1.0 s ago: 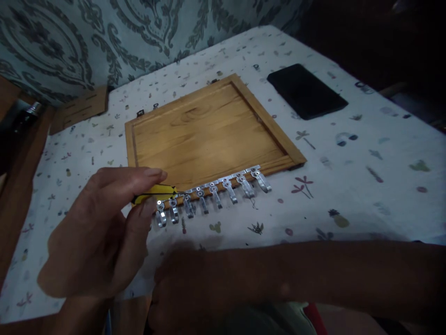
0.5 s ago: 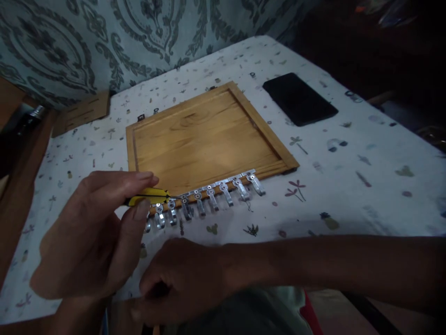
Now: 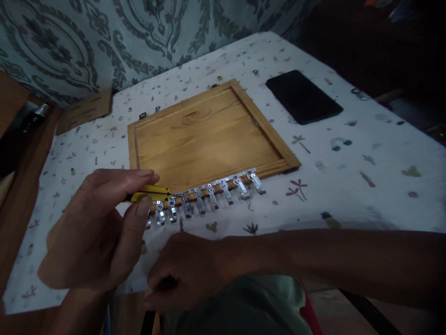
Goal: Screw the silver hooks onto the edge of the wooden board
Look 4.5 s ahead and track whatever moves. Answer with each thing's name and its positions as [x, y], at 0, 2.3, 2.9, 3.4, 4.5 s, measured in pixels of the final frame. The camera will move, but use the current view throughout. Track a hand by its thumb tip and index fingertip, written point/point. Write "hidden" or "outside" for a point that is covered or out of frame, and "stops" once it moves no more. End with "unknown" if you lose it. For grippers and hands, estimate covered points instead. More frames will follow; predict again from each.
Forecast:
yellow and black screwdriver: [155, 194] [175, 179] [175, 183] [179, 179] [198, 170]
left hand: [145, 197]/[156, 169] [172, 190]/[179, 155] [167, 201]/[181, 159] [166, 194]/[191, 148] [188, 178]/[197, 148]
right hand: [144, 314]/[174, 295] [141, 323]/[168, 303] [151, 320]/[166, 305] [146, 320]/[168, 305] [152, 318]/[172, 303]

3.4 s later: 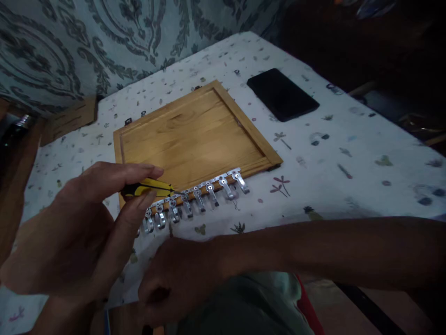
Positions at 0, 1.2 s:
yellow and black screwdriver: [152, 188] [172, 177]
left hand: [145, 203]/[156, 158] [163, 186]/[170, 155]

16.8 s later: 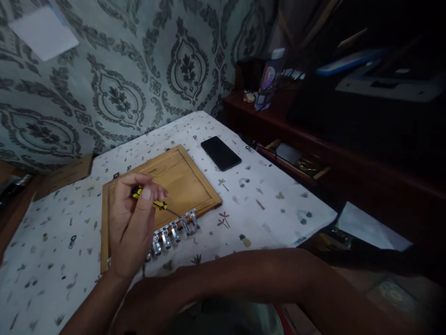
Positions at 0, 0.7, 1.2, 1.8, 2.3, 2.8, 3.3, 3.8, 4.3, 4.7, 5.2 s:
yellow and black screwdriver: [155, 201] [175, 199] [182, 201] [185, 204] [183, 201] [185, 198] [175, 205] [173, 205] [109, 210] [81, 213] [87, 223]
left hand: [155, 182]/[151, 181] [174, 184]/[175, 184] [182, 189]/[185, 188] [184, 193]/[190, 190] [194, 201]/[200, 189] [193, 200]/[195, 186] [182, 202]/[183, 193] [179, 204]/[179, 196] [101, 204]/[93, 202] [65, 208]/[67, 209] [94, 210]/[93, 210]

